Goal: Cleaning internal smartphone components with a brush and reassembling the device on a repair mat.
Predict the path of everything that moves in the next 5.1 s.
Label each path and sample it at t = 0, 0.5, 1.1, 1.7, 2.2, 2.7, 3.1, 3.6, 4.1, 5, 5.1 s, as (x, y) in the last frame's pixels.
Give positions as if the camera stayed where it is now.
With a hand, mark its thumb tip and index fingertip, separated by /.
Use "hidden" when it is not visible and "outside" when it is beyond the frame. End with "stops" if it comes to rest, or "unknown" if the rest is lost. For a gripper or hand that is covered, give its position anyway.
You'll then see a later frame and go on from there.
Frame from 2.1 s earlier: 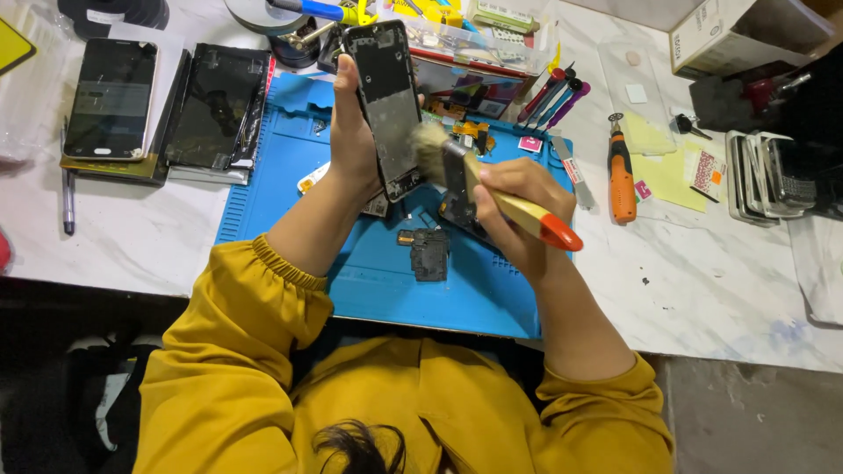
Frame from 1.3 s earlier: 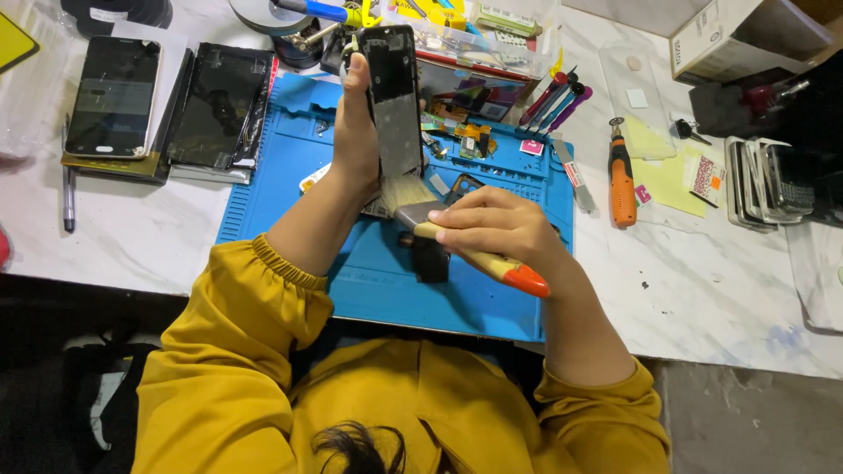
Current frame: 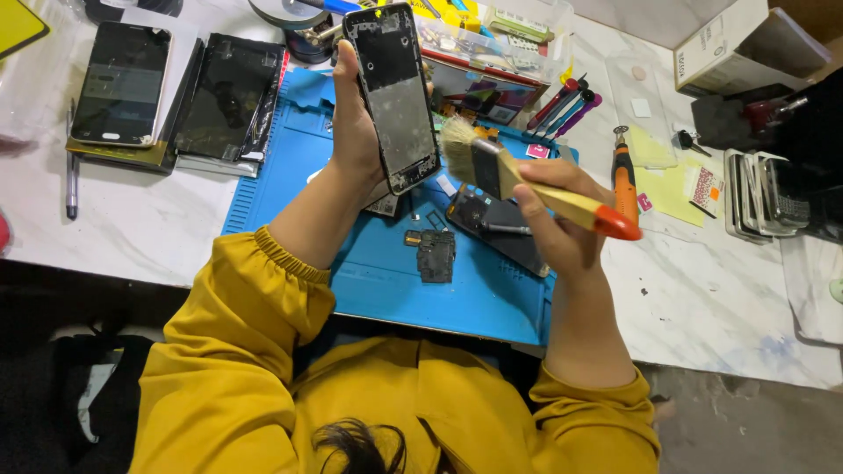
black smartphone chassis: (395, 100) (416, 116) (420, 120) (426, 125) (442, 148) (474, 136) (480, 156) stops
wooden paintbrush with orange tip: (533, 184) (507, 205) (501, 195) (523, 177) (548, 172) (609, 181) (604, 194) (597, 214) stops
left hand: (341, 54)/(416, 64) (377, 77)/(432, 87) (385, 78)/(440, 103) (391, 76)/(418, 55) (425, 84)/(466, 102) (492, 159)/(489, 100) (510, 193)/(510, 118) (494, 192)/(496, 114) (475, 187)/(502, 130) (487, 180)/(486, 115) (487, 181)/(488, 118)
right hand: (522, 189)/(525, 172) (497, 207)/(495, 195) (483, 192)/(483, 184) (511, 180)/(515, 167) (543, 173)/(546, 168) (592, 180)/(609, 173) (531, 175)/(550, 149) (511, 159)/(491, 159) (517, 159)/(498, 156) (506, 164)/(487, 154) (506, 164)/(485, 154)

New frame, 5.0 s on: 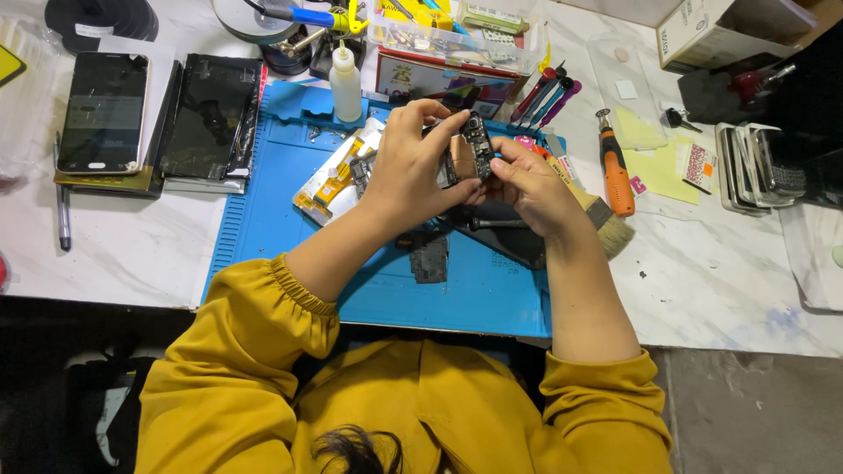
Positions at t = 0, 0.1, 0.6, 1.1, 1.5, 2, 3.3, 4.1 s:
black smartphone chassis: (460, 153) (460, 153) (459, 152) (460, 155) (462, 155) (467, 163) (472, 215) (463, 202)
left hand: (473, 178)/(465, 113) (473, 179)/(467, 116) (473, 180)/(462, 110) (475, 185)/(464, 112) (476, 184)/(468, 109) (477, 187)/(483, 120) (480, 172)/(471, 188) (460, 141)/(465, 158)
right hand: (490, 161)/(471, 152) (490, 160)/(469, 152) (488, 162)/(468, 155) (475, 167)/(468, 147) (481, 170)/(478, 151) (475, 154)/(475, 151) (489, 176)/(498, 175) (514, 168)/(500, 153)

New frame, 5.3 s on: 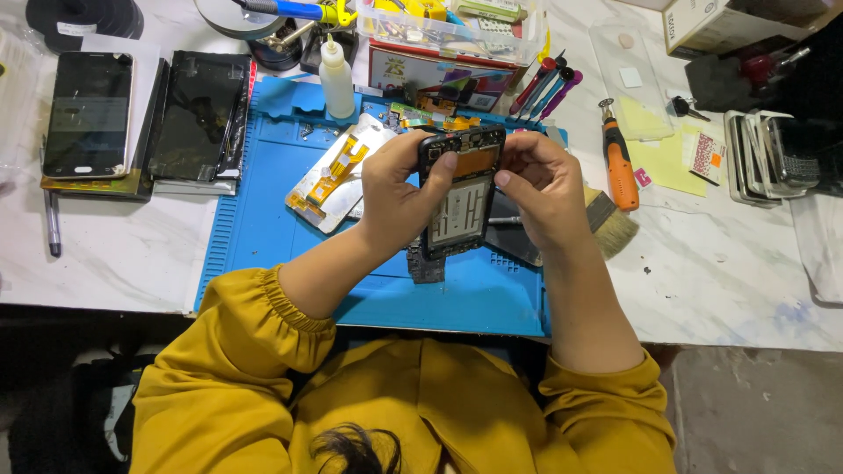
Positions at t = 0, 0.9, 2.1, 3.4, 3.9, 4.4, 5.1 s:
left hand: (451, 150)/(449, 157) (462, 168)/(459, 170) (459, 166)/(457, 167) (475, 182)/(469, 177) (429, 128)/(437, 134) (465, 158)/(440, 116) (460, 164)/(431, 132)
right hand: (495, 173)/(500, 147) (495, 169)/(500, 153) (498, 170)/(497, 156) (507, 174)/(509, 172) (478, 176)/(479, 152) (468, 179)/(472, 162) (464, 183)/(470, 178)

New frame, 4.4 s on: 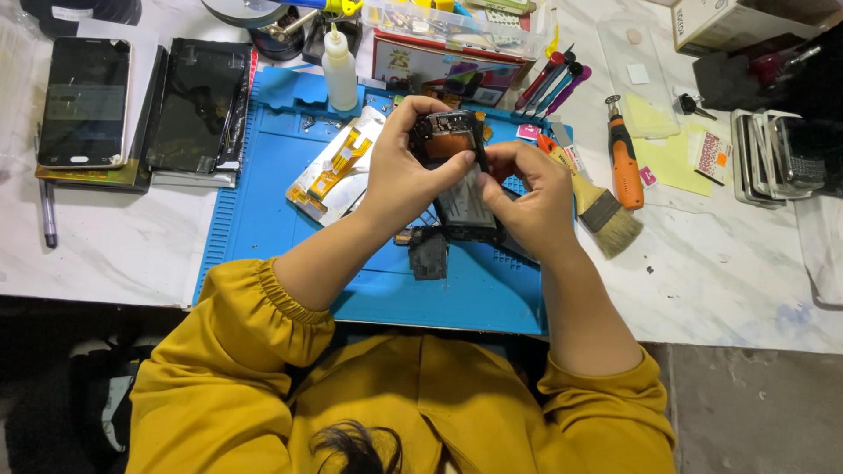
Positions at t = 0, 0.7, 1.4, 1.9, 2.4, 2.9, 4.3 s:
black smartphone chassis: (457, 176) (456, 180) (463, 167) (471, 160) (472, 153) (476, 147) (437, 136)
left hand: (472, 153)/(448, 110) (467, 159)/(438, 125) (444, 128)/(437, 86) (445, 126)/(457, 124) (453, 136)/(432, 82) (465, 151)/(472, 108) (403, 94)/(468, 106)
right hand: (474, 174)/(480, 157) (471, 178)/(477, 173) (496, 158)/(495, 141) (500, 150)/(502, 133) (504, 150)/(509, 132) (506, 145)/(513, 131) (574, 179)/(577, 163)

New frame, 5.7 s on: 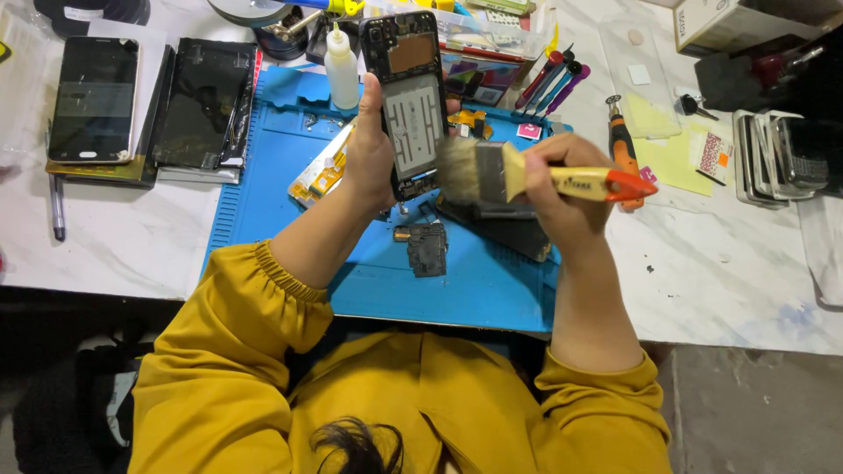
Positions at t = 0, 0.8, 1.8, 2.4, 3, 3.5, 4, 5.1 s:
black smartphone chassis: (408, 108) (438, 148) (437, 150) (428, 148) (419, 140) (418, 134) (419, 140) (406, 120)
wooden paintbrush with orange tip: (540, 178) (551, 164) (569, 161) (582, 148) (485, 231) (463, 244) (505, 194) (510, 193)
left hand: (367, 83)/(439, 82) (441, 114)/(421, 90) (455, 133)/(456, 91) (433, 108)/(459, 106) (417, 93)/(446, 85) (413, 91)/(441, 81) (419, 100)/(437, 97) (396, 82)/(429, 65)
right hand: (528, 158)/(531, 172) (540, 139)/(538, 151) (535, 151)/(554, 130) (561, 129)/(582, 112) (451, 228)/(444, 204) (426, 240)/(424, 226) (478, 187)/(479, 167) (481, 183)/(485, 165)

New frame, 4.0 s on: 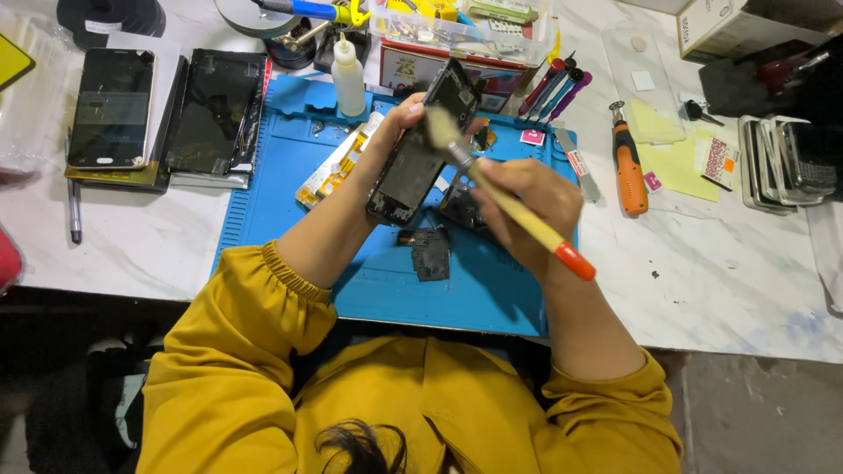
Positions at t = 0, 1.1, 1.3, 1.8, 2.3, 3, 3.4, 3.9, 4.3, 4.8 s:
black smartphone chassis: (421, 145) (408, 125) (406, 126) (411, 132) (415, 133) (415, 138) (416, 139) (414, 146) (418, 150) (410, 127)
wooden paintbrush with orange tip: (504, 198) (510, 196) (477, 217) (495, 213) (464, 230) (460, 245) (449, 256) (475, 203) (525, 168) (529, 179)
left hand: (422, 106)/(440, 103) (398, 89)/(431, 72) (399, 87)/(428, 78) (405, 93)/(441, 82) (408, 92)/(446, 89) (411, 96)/(444, 88) (415, 99)/(451, 89) (418, 102)/(455, 105) (424, 109)/(469, 102) (405, 93)/(435, 78)
right hand: (478, 191)/(480, 171) (481, 186)/(485, 169) (446, 211)/(448, 195) (469, 209)/(469, 197) (441, 212)/(438, 211) (439, 237)/(421, 237) (425, 249)/(416, 250) (462, 178)/(451, 180) (508, 158)/(512, 143) (502, 182)/(505, 162)

